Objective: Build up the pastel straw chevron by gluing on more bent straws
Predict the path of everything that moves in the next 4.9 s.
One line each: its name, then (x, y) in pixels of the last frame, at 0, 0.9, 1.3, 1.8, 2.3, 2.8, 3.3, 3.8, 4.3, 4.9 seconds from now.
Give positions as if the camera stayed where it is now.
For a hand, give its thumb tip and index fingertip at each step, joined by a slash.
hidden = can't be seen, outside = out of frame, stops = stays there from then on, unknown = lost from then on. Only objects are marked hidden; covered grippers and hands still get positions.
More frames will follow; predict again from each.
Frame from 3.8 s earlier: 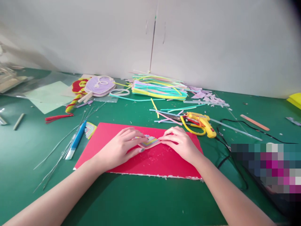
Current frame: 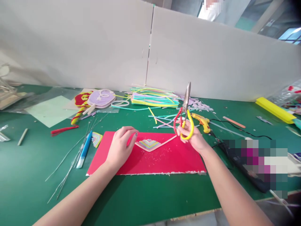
pastel striped straw chevron: (149, 144) (151, 144) (150, 142) (148, 148) (150, 150) (149, 152) (148, 151) (148, 149) (150, 151) (153, 150)
scissors with red and yellow handles: (185, 115) (192, 121) (186, 120) (185, 120) (192, 122) stops
red foam board: (148, 153) (148, 153) (148, 153) (144, 158) stops
left hand: (136, 135)/(139, 133) (149, 139)/(149, 140) (148, 134)/(149, 135) (149, 147)/(151, 145) (147, 151)/(150, 149) (143, 153)/(144, 153) (137, 152)/(142, 150) (135, 151)/(143, 149) (138, 153)/(144, 151) (142, 152)/(144, 152)
right hand: (179, 128)/(179, 124) (176, 125)/(180, 133) (173, 127)/(174, 135) (172, 127)/(173, 135) (178, 122)/(180, 130) stops

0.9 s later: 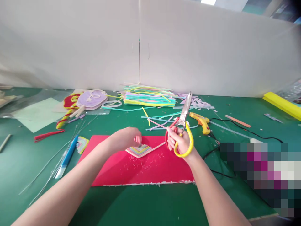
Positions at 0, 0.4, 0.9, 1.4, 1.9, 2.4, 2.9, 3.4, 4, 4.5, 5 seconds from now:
pastel striped straw chevron: (140, 150) (138, 148) (136, 155) (138, 158) (135, 161) (136, 158) (137, 156) (137, 158) (139, 159) (142, 159) (146, 136)
scissors with red and yellow handles: (182, 126) (176, 125) (174, 125) (184, 126) (183, 125) stops
red foam board: (139, 160) (139, 160) (132, 165) (132, 168) stops
left hand: (139, 144)/(140, 144) (137, 139)/(139, 139) (138, 153)/(141, 151) (135, 159)/(140, 155) (130, 162)/(132, 160) (123, 159)/(131, 156) (122, 158)/(132, 154) (124, 161)/(133, 157) (128, 160)/(131, 159) (133, 163)/(138, 159) (139, 141)/(137, 141)
right hand: (167, 128)/(173, 137) (163, 131)/(166, 140) (163, 131)/(164, 139) (171, 124)/(174, 133) (172, 124)/(175, 133) (172, 124)/(175, 133) (172, 124)/(175, 133) (172, 124)/(175, 133) (172, 124)/(175, 132) (173, 124)/(174, 132) (171, 126)/(173, 132)

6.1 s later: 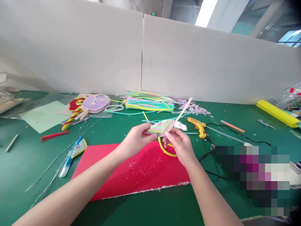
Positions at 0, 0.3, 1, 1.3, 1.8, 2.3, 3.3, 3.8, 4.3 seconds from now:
pastel striped straw chevron: (160, 127) (166, 129) (166, 129) (168, 128) (168, 127) (165, 125) (151, 119) (152, 132) (149, 134)
red foam board: (133, 168) (133, 168) (133, 168) (133, 168) (133, 168) (133, 168) (144, 154) stops
left hand: (160, 135)/(156, 136) (160, 132)/(161, 129) (158, 138)/(159, 134) (159, 137)/(159, 131) (156, 130)/(153, 130) (155, 127)/(150, 128) (140, 124)/(136, 127) (140, 137)/(138, 139) (137, 139)/(136, 138)
right hand: (166, 133)/(164, 133) (169, 130)/(166, 128) (165, 135)/(163, 129) (164, 135)/(162, 129) (164, 134)/(163, 129) (162, 135)/(162, 127) (143, 151)/(143, 134) (148, 136)/(147, 135) (146, 140)/(145, 136)

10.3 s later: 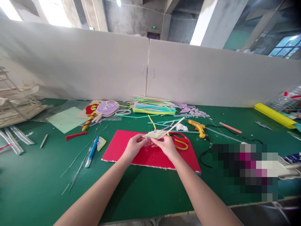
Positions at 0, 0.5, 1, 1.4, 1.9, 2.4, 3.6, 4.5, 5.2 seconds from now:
pastel striped straw chevron: (156, 134) (156, 134) (156, 134) (157, 133) (156, 133) (156, 134) (139, 133) (132, 107) (139, 113)
scissors with red and yellow handles: (176, 140) (176, 140) (176, 140) (176, 140) (176, 140) (176, 140) (169, 135) (178, 130) (166, 135)
left hand: (150, 138)/(148, 139) (150, 138)/(148, 137) (150, 138)/(148, 137) (151, 139)/(148, 137) (147, 135)/(145, 136) (150, 138)/(148, 136) (146, 134)/(144, 133) (140, 107)/(141, 108) (147, 113)/(145, 115)
right hand: (151, 139)/(151, 134) (151, 139)/(151, 133) (152, 139)/(151, 133) (153, 139)/(152, 133) (153, 138)/(152, 132) (153, 136)/(152, 132) (169, 136)/(166, 133) (166, 133)/(170, 137) (160, 139)/(163, 143)

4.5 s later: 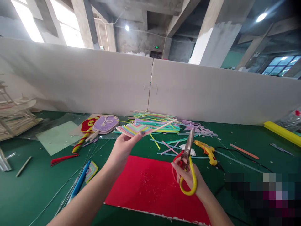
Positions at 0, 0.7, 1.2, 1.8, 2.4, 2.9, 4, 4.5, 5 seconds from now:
pastel striped straw chevron: (133, 130) (141, 137) (147, 141) (147, 141) (147, 141) (147, 141) (155, 160) (163, 166) (162, 168)
scissors with red and yellow handles: (187, 159) (173, 168) (175, 166) (175, 166) (174, 166) (174, 164) (189, 165) stops
left hand: (143, 132)/(143, 131) (150, 138)/(148, 137) (157, 145)/(155, 144) (156, 147)/(155, 146) (155, 147)/(155, 144) (155, 147)/(155, 145) (164, 161)/(161, 163) (162, 165)/(160, 162) (163, 172)/(160, 174)
right hand: (173, 163)/(177, 166) (166, 173)/(169, 176) (169, 170)/(170, 176) (169, 169)/(173, 178) (169, 169)/(173, 179) (167, 169)/(175, 178) (171, 163)/(168, 163) (171, 164)/(169, 163) (180, 155)/(177, 153)

